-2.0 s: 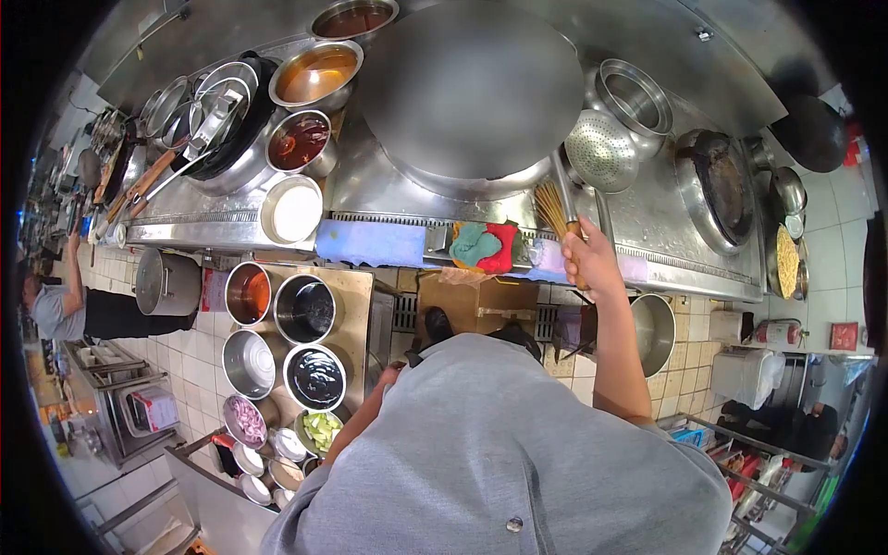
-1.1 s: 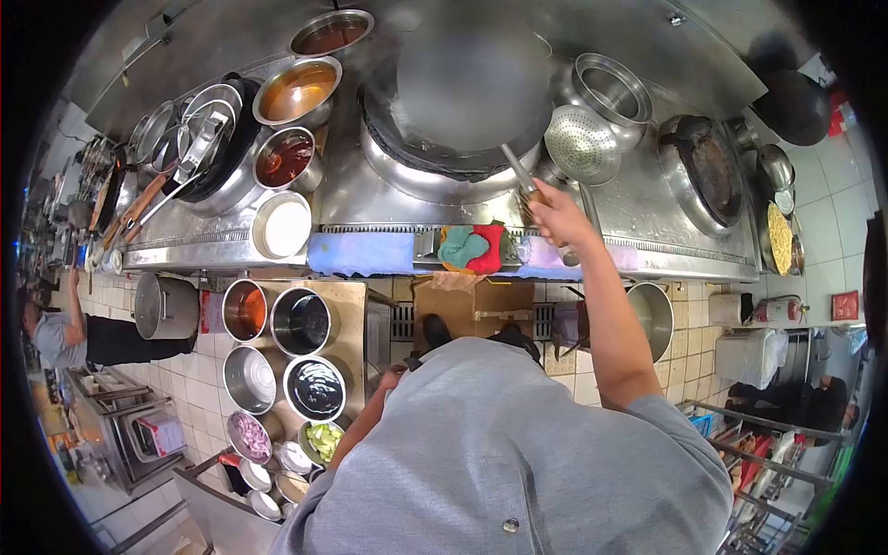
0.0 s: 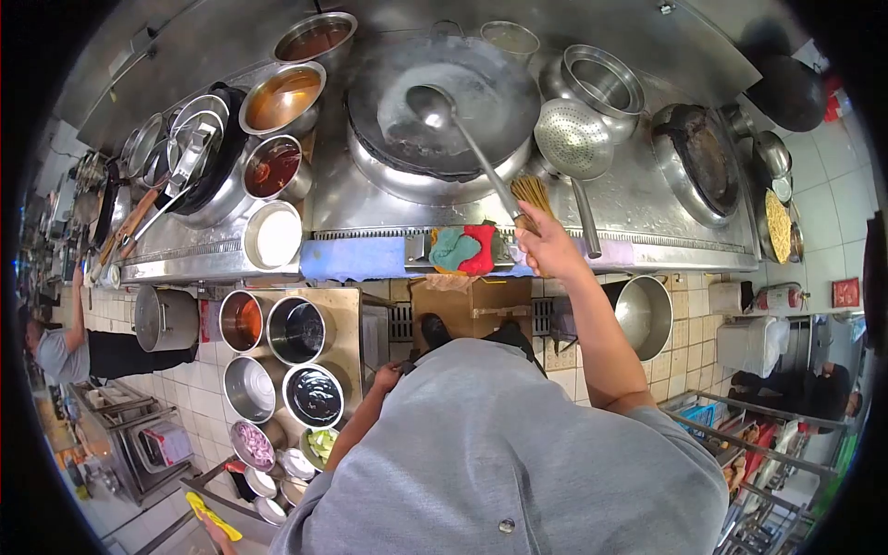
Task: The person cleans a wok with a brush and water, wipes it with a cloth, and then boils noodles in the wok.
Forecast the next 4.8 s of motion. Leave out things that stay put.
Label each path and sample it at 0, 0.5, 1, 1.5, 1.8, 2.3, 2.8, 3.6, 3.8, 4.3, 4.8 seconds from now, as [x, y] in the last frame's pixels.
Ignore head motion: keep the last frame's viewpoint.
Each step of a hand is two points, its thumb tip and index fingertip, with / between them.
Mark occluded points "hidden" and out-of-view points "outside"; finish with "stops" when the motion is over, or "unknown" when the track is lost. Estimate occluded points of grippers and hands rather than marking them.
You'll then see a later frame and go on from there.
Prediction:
long steel ladle with wooden handle: [479, 157] [513, 140] [475, 121] [504, 177] [540, 168] [574, 191] [527, 157] [499, 166] [538, 162] [584, 116] [701, 47]
steel water tap: [666, 8] [666, 8] [666, 8] [666, 8] [666, 8] [666, 8] [666, 8] [666, 8] [666, 8] [666, 8] [686, 12]
left hand: [401, 367]/[398, 364] [402, 368]/[399, 365] [401, 364]/[399, 366] [401, 366]/[399, 364] [404, 364]/[401, 361] [400, 364]/[398, 361] [398, 363]/[397, 361] [403, 366]/[402, 364] [404, 371]/[403, 369] [407, 353]/[407, 352] [422, 346]/[423, 345]
right hand: [519, 239]/[517, 221] [535, 213]/[541, 191] [497, 162]/[498, 154] [550, 236]/[537, 231] [569, 276]/[577, 243] [651, 285]/[649, 241] [555, 213]/[559, 187] [552, 211]/[529, 206] [580, 220]/[561, 209] [600, 192]/[605, 167] [681, 47]/[681, 48]

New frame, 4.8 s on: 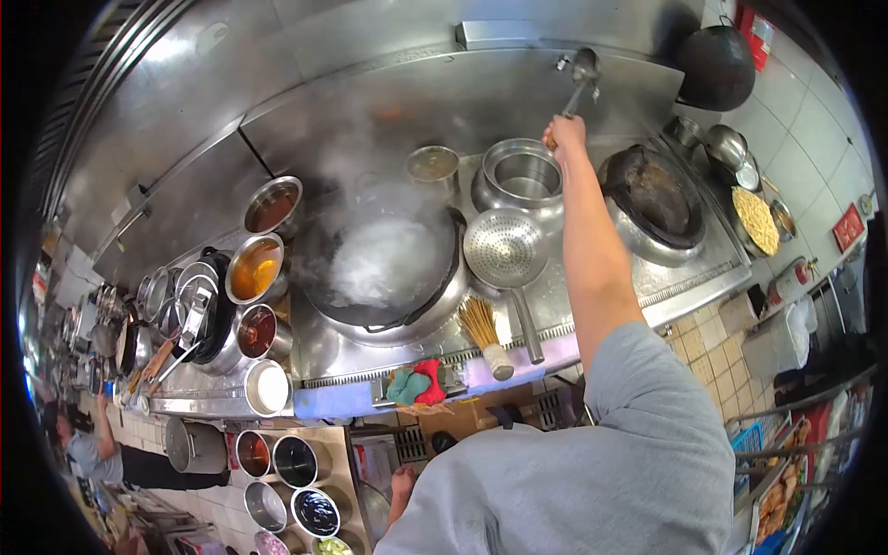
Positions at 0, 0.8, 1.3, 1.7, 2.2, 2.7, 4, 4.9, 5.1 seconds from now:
long steel ladle with wooden handle: [573, 100] [569, 148] [546, 186] [537, 131] [601, 130] [578, 151] [576, 174] [528, 113] [543, 161]
left hand: [411, 466]/[413, 465] [428, 439]/[429, 437] [443, 486]/[444, 487] [430, 474]/[431, 473] [445, 496]/[441, 488] [432, 460]/[434, 457] [422, 471]/[423, 468] [427, 486]/[428, 484] [430, 490]/[435, 488]
right hand: [553, 115]/[555, 115] [596, 195]/[599, 181] [560, 177]/[564, 179] [529, 160]/[528, 159] [623, 185]/[623, 169] [610, 193]/[605, 183] [586, 215]/[584, 212] [522, 137]/[522, 137] [548, 187]/[544, 190]

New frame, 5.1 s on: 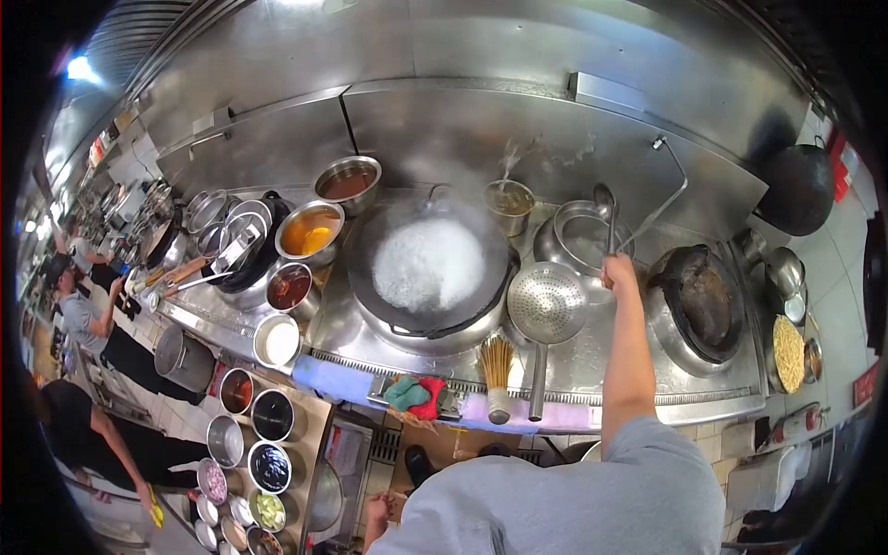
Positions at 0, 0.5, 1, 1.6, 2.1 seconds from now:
long steel ladle with wooden handle: [612, 233] [619, 262] [573, 353] [560, 381] [560, 381]
left hand: [385, 494]/[390, 494] [379, 500]/[383, 503] [382, 473]/[384, 469] [356, 512]/[361, 505] [355, 497]/[355, 496]
right hand: [607, 260]/[603, 262] [616, 301]/[621, 290] [572, 426]/[585, 401] [456, 508]/[472, 507] [457, 516]/[458, 514]

